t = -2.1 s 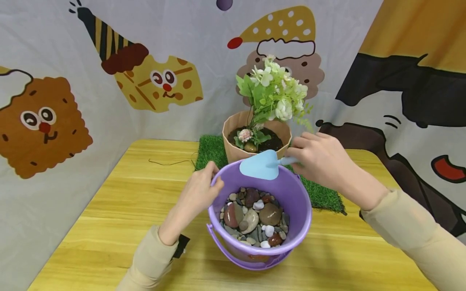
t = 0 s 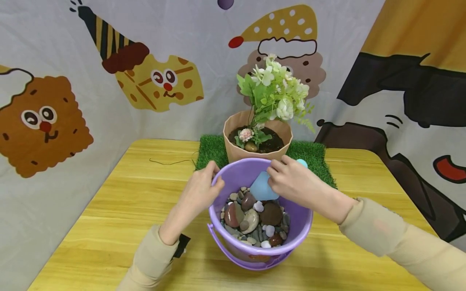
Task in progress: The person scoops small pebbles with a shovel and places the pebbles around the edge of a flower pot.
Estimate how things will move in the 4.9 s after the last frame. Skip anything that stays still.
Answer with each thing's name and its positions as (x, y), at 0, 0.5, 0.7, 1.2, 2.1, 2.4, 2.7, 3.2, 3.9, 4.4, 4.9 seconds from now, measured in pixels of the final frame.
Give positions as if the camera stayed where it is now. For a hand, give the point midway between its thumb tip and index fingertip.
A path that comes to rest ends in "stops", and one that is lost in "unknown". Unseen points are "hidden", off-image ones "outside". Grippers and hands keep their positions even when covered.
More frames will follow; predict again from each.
light blue toy shovel: (266, 186) (265, 188) (262, 196) (258, 211) (255, 214) (259, 206) (263, 197) (267, 185) (271, 170) (272, 161) (272, 148)
dark purplish-brown pebble: (248, 201) (244, 207) (245, 211) (241, 231) (233, 226) (234, 216) (237, 206) (242, 191) (246, 170) (248, 158) (248, 143)
right hand: (278, 179) (279, 177) (279, 184) (276, 196) (273, 203) (277, 197) (282, 189) (288, 180) (292, 168) (294, 159) (292, 147)

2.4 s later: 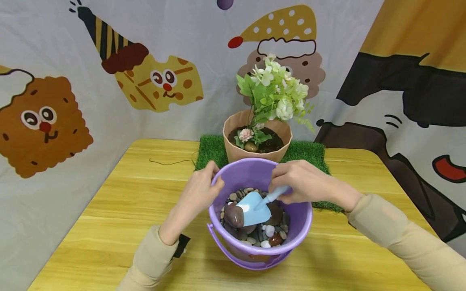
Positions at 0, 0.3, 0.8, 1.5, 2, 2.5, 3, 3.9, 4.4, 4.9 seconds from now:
light blue toy shovel: (258, 206) (262, 197) (266, 185) (271, 170) (272, 161) (271, 148) (268, 141) (257, 137) (253, 137) (251, 137)
dark purplish-brown pebble: (234, 216) (237, 206) (241, 191) (246, 170) (248, 158) (247, 143) (248, 135) (241, 132) (238, 134) (237, 134)
right hand: (277, 197) (282, 189) (287, 179) (291, 167) (293, 159) (292, 147) (287, 140) (274, 135) (273, 137) (270, 133)

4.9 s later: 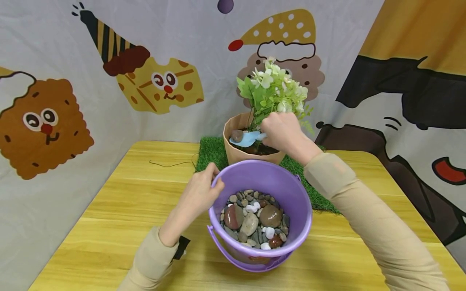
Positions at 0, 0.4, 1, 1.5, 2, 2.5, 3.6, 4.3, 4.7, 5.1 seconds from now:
light blue toy shovel: (251, 138) (249, 140) (250, 135) (254, 128) (261, 130) (266, 142) (276, 176) (280, 188) (282, 191) (280, 193)
right hand: (270, 135) (268, 139) (270, 137) (278, 131) (288, 135) (295, 144) (302, 172) (300, 178) (300, 182) (298, 185)

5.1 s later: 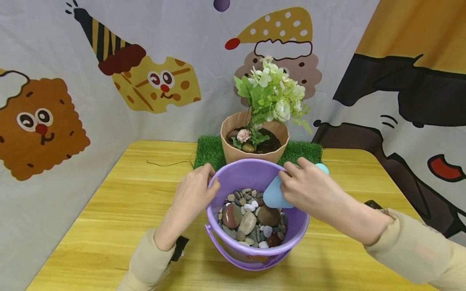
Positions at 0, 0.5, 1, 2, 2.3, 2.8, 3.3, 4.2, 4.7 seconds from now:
light blue toy shovel: (277, 192) (273, 192) (274, 196) (276, 205) (275, 208) (266, 221) (252, 216) (254, 207) (264, 197)
round flat brown pebble: (268, 214) (268, 214) (266, 216) (261, 231) (260, 234) (248, 237) (232, 228) (232, 216) (241, 205)
right hand: (295, 184) (290, 186) (289, 187) (288, 187) (291, 191) (283, 205) (267, 205) (272, 196) (285, 189)

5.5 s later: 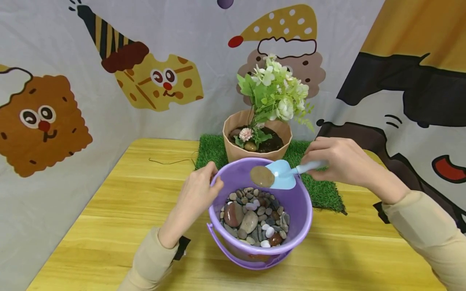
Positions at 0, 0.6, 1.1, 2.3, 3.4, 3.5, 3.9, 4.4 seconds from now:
light blue toy shovel: (286, 174) (299, 154) (301, 147) (298, 140) (290, 159) (288, 162) (282, 178) (278, 199)
round flat brown pebble: (262, 175) (275, 153) (278, 145) (268, 141) (268, 149) stops
right hand: (309, 170) (322, 153) (324, 146) (321, 138) (323, 157) (321, 161) (310, 175) (298, 191)

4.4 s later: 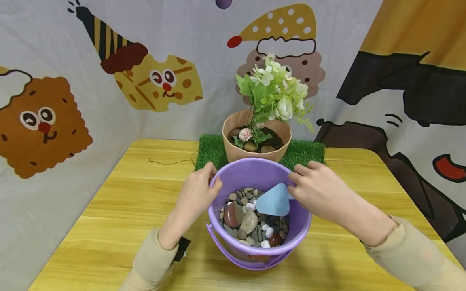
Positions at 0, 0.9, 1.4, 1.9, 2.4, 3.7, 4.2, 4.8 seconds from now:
light blue toy shovel: (277, 200) (273, 209) (272, 209) (267, 211) (265, 213) (250, 212) (254, 204) (266, 193)
oval beige pebble: (248, 221) (248, 221) (248, 221) (246, 221) (244, 221) (226, 218) (229, 209) (240, 195)
right hand: (297, 191) (289, 198) (289, 198) (287, 202) (284, 202) (268, 204) (273, 198) (287, 188)

